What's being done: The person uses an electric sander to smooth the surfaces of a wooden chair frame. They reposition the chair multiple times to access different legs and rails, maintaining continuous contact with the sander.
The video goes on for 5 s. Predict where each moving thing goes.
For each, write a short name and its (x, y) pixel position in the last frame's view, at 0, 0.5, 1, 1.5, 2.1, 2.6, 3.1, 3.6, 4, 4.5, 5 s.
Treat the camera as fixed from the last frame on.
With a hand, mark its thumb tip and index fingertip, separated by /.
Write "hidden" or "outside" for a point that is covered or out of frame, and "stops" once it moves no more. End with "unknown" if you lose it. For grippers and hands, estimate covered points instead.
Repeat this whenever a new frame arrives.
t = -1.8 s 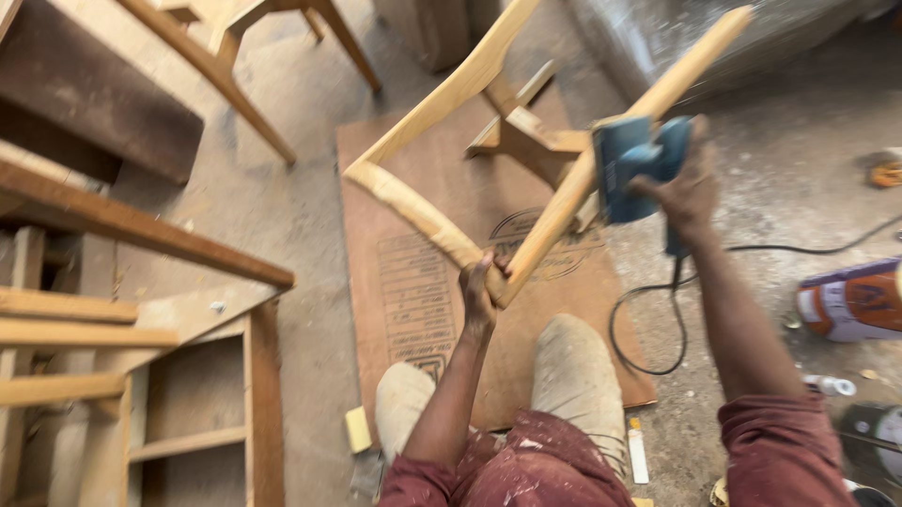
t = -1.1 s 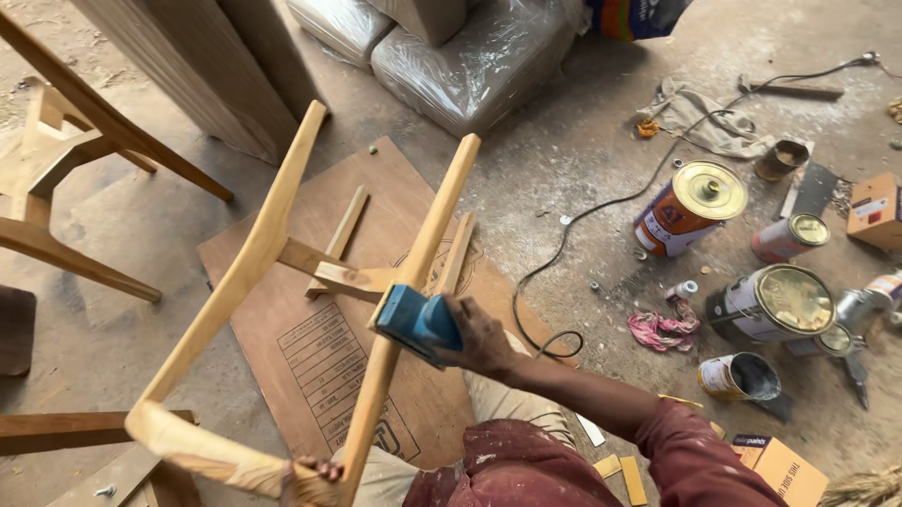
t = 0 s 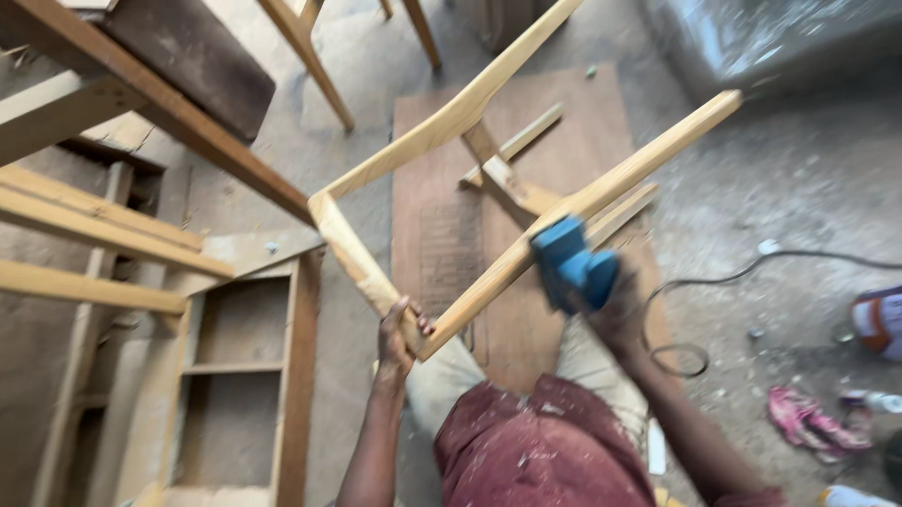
blue electric sander: (571, 265) (599, 212) (693, 152) (619, 203) (739, 122) (678, 164) (717, 133) (734, 125) (675, 166) (732, 113) (621, 183)
light wooden chair frame: (505, 189) (501, 186) (496, 181) (499, 180) (496, 175) (494, 182) (497, 176) (495, 181) (496, 177) (489, 175) (482, 193)
left hand: (403, 298)/(415, 309) (402, 307)/(415, 319) (403, 307)/(415, 319) (403, 305)/(413, 316) (406, 311)/(419, 323) (403, 313)/(415, 324) (402, 312)/(416, 323) (398, 310)/(411, 321) (398, 309)/(410, 320) (396, 306)/(408, 315) (379, 284)/(391, 274)
right hand: (568, 289)/(617, 250) (596, 239)/(653, 188) (689, 172)/(761, 121) (619, 230)/(671, 181) (734, 139)/(820, 82) (673, 189)/(731, 130) (714, 156)/(788, 94) (731, 140)/(809, 83) (672, 190)/(734, 137) (738, 125)/(805, 47) (621, 200)/(648, 113)

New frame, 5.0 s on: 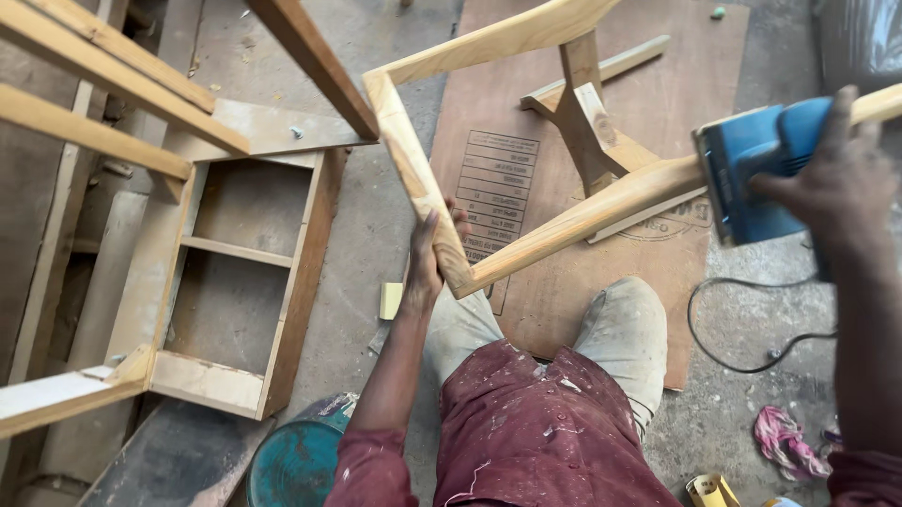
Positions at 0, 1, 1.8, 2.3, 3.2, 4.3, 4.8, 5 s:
blue electric sander: (765, 172) (513, 264) (662, 187) (850, 112) (808, 209) (713, 201) (701, 204) (701, 192)
light wooden chair frame: (592, 134) (578, 136) (589, 118) (592, 98) (579, 93) (535, 135) (556, 112) (556, 118)
left hand: (435, 211)/(446, 199) (417, 165)/(429, 159) (419, 170)/(434, 166) (427, 174)/(426, 179) (368, 100)/(377, 102) (434, 287)/(307, 277) (533, 130)/(527, 60) (555, 97)/(557, 27)
right hand: (753, 192)/(859, 91) (492, 259)/(525, 179) (644, 195)/(715, 107) (835, 116)/outside (812, 225)/outside (708, 205)/(764, 132) (696, 198)/(754, 145) (697, 196)/(753, 142)

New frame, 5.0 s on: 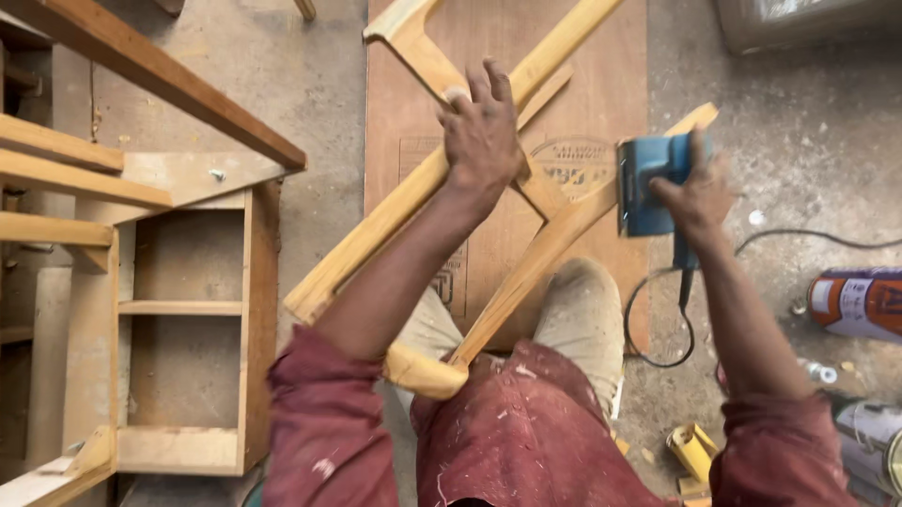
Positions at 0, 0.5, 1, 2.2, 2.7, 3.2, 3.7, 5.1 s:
blue electric sander: (658, 186) (622, 228) (691, 176) (641, 210) (696, 169) (720, 141) (632, 197) (606, 228)
light wooden chair frame: (500, 148) (520, 154) (533, 142) (518, 164) (522, 142) (520, 133) (520, 156) (507, 159)
left hand: (496, 124)/(485, 52) (530, 151)/(514, 129) (525, 142)/(521, 110) (518, 156)/(510, 127) (506, 144)/(507, 123) (507, 142)/(512, 108) (517, 156)/(515, 113) (494, 158)/(495, 108)
right hand: (654, 190)/(702, 129) (605, 237)/(663, 181) (682, 177)/(755, 121) (629, 211)/(699, 158) (688, 168)/(770, 113) (716, 137)/(799, 79) (626, 199)/(694, 147) (591, 238)/(651, 181)

